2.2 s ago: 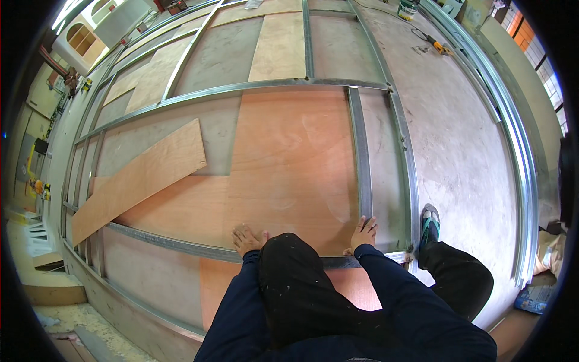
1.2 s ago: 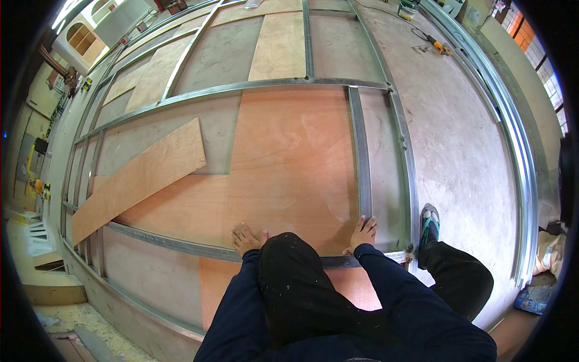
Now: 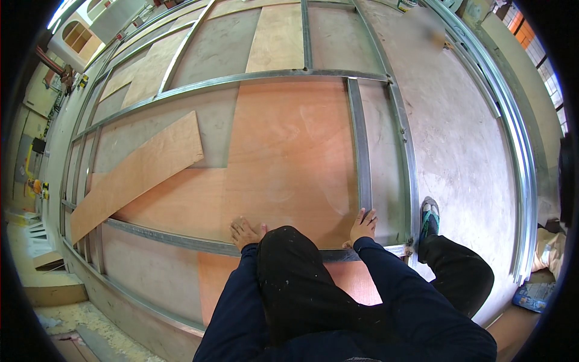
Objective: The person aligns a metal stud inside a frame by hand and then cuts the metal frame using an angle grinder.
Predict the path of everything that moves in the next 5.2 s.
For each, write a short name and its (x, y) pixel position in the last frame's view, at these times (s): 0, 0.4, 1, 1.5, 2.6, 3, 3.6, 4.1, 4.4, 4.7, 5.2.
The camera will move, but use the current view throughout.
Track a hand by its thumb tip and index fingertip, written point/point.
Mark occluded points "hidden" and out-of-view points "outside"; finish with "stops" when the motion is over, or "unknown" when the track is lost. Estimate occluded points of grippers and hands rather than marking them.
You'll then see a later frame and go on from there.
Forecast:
left hand: (264, 226)/(241, 217) (264, 226)/(241, 217) (265, 226)/(242, 217) (265, 226)/(242, 217) (265, 225)/(242, 217) (267, 223)/(245, 214) (262, 226)/(240, 217) (258, 237)/(241, 222) (301, 213)/(295, 212) (435, 223)/(427, 227) (449, 233)/(422, 247)

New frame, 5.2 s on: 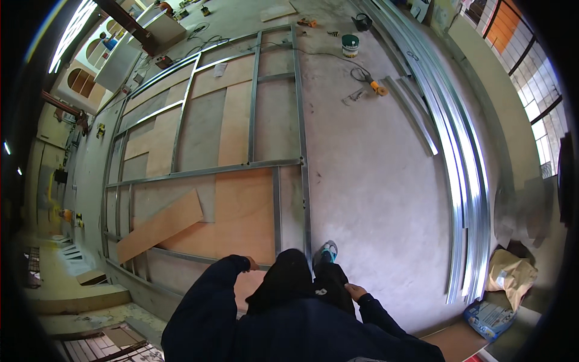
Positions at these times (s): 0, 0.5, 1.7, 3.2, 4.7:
left hand: (260, 270)/(255, 271) (301, 235)/(299, 245) (347, 189)/(344, 187) (337, 146)/(342, 152) (341, 148)/(346, 154)
right hand: (344, 286)/(345, 283) (376, 253)/(378, 251) (407, 105)/(408, 108) (370, 80)/(371, 84) (371, 76)/(373, 79)

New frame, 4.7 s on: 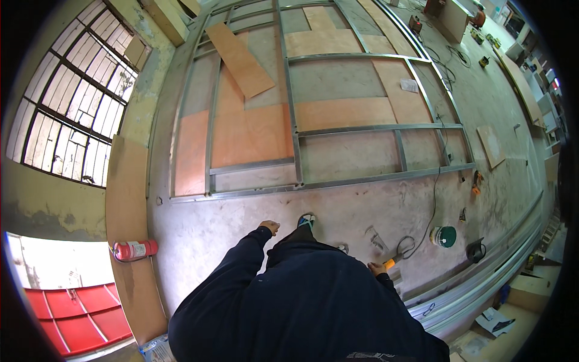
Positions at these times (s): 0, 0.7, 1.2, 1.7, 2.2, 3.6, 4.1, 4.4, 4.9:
left hand: (281, 223)/(279, 227) (275, 224)/(274, 225) (277, 223)/(276, 222) (280, 221)/(283, 217) (291, 224)/(297, 220) (399, 199)/(394, 182) (414, 201)/(418, 181) (421, 194)/(425, 175) (423, 194)/(428, 178)
right hand: (368, 262)/(368, 264) (361, 268)/(361, 270) (357, 269)/(356, 270) (352, 279)/(353, 275) (356, 291)/(356, 285) (374, 261)/(374, 260) (376, 271)/(371, 268) (380, 271)/(374, 270) (379, 273)/(375, 272)

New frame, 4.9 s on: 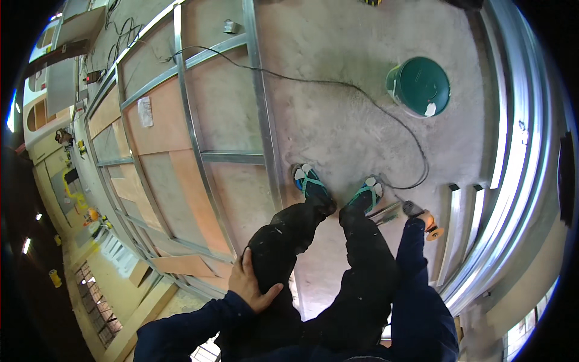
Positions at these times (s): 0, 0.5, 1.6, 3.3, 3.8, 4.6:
orange angle grinder: (424, 219) (440, 241) hidden hidden (492, 202) outside
left hand: (279, 286)/(245, 250) (281, 286)/(262, 257) unknown
right hand: (427, 207)/(424, 209) (430, 215)/(438, 207) unknown

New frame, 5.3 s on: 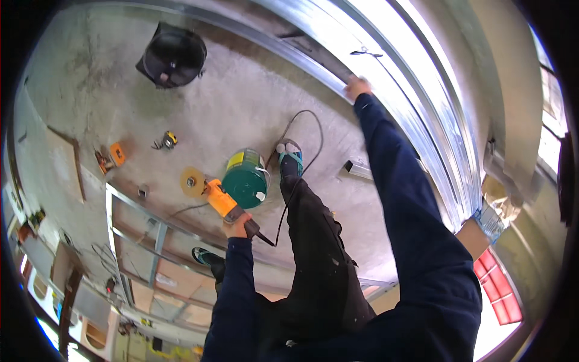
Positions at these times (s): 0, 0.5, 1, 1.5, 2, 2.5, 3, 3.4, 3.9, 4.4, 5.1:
orange angle grinder: (222, 203) (242, 187) (242, 186) (252, 184) (239, 213) (239, 214) (239, 214) (270, 134) (260, 166) (228, 337) outside
clear safety glasses: (365, 54) (364, 50) (355, 90) (312, 186) (272, 299) (255, 319) (264, 312) (252, 313) (257, 334) outside outside
left hand: (247, 215)/(238, 210) (259, 195)/(251, 195) (265, 195)/(252, 198) (274, 198)/(258, 199) (271, 234)/(254, 225) (284, 282)/(269, 275) (289, 284)/(282, 285) (283, 291)/(280, 291) (278, 314)/(276, 314) (252, 354)/(258, 348) outside
right hand: (341, 91)/(345, 83) (369, 47)/(369, 43) (363, 89)/(369, 81) (341, 174)/(344, 158) (315, 250)/(308, 235) (292, 250)/(291, 246) (290, 249)/(296, 254) (270, 171)/(284, 148) (263, 192)/(269, 188) outside/(247, 352) outside

